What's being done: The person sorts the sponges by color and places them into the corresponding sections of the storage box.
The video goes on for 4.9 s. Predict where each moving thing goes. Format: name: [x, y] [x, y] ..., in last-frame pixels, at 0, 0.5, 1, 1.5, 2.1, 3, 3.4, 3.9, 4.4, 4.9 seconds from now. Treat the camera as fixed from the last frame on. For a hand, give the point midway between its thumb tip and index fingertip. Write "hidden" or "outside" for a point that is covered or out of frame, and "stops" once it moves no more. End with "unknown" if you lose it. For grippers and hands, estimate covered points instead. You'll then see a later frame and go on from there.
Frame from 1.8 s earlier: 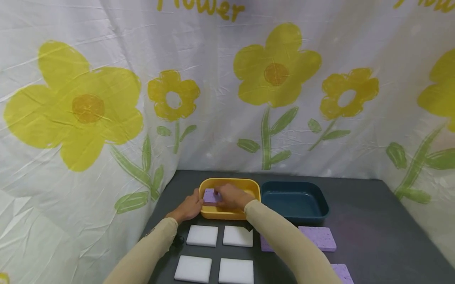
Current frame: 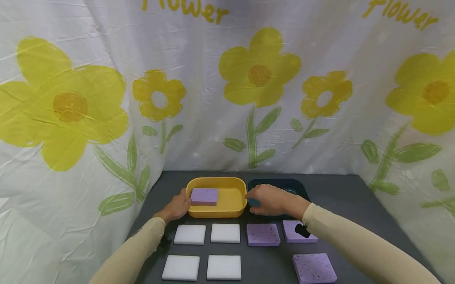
purple sponge: [263, 234] [263, 234] [262, 234] [262, 234] [261, 234] [258, 230] [254, 220] [244, 203] [232, 194] [224, 193]
right hand: [243, 204] [254, 225] [261, 234] [261, 234] [260, 234] [258, 228] [254, 218] [243, 201] [232, 193] [224, 193]

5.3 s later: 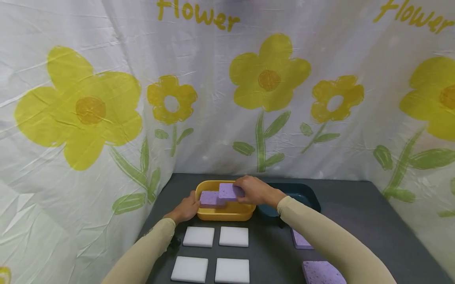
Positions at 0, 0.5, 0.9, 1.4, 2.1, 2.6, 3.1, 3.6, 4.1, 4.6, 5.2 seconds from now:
purple sponge: [231, 192] [225, 191] [220, 191] [214, 193] stops
right hand: [230, 192] [225, 191] [219, 191] [214, 194] [210, 197] [211, 195] [217, 193] [221, 194] [231, 197] [241, 199] [262, 205]

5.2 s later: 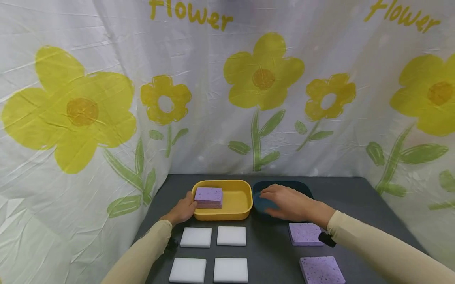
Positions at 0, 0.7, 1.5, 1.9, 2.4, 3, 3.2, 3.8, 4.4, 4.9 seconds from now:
purple sponge: [321, 270] [321, 270] [320, 272] [323, 273] [323, 273] [318, 268] [317, 262] [304, 224] [283, 212] [270, 202]
right hand: [259, 204] [284, 228] [308, 266] [313, 276] [314, 275] [311, 270] [311, 264] [300, 227] [279, 213] [266, 204]

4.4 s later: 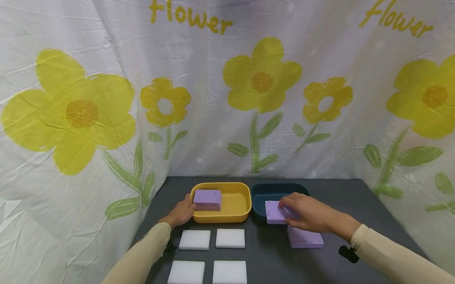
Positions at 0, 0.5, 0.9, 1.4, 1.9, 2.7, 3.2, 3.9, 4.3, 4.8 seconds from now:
purple sponge: [281, 212] [268, 203] [259, 196] [247, 192] [237, 192] [232, 199] [231, 202] stops
right hand: [278, 215] [265, 206] [256, 199] [244, 194] [234, 194] [227, 201] [227, 205] [227, 204] [231, 201] [240, 196]

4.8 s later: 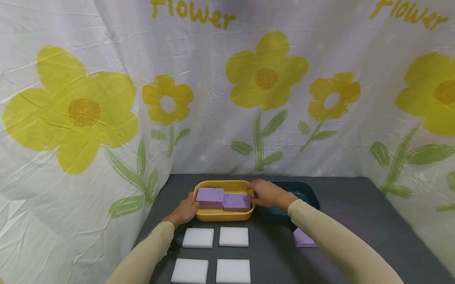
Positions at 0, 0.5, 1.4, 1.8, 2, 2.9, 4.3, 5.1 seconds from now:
purple sponge: [304, 239] [304, 239] [304, 239] [304, 239] [304, 239] [311, 240] [301, 239] [286, 216]
right hand: [244, 195] [254, 198] [266, 207] [274, 217] [280, 222] [295, 235] [293, 236] [276, 210]

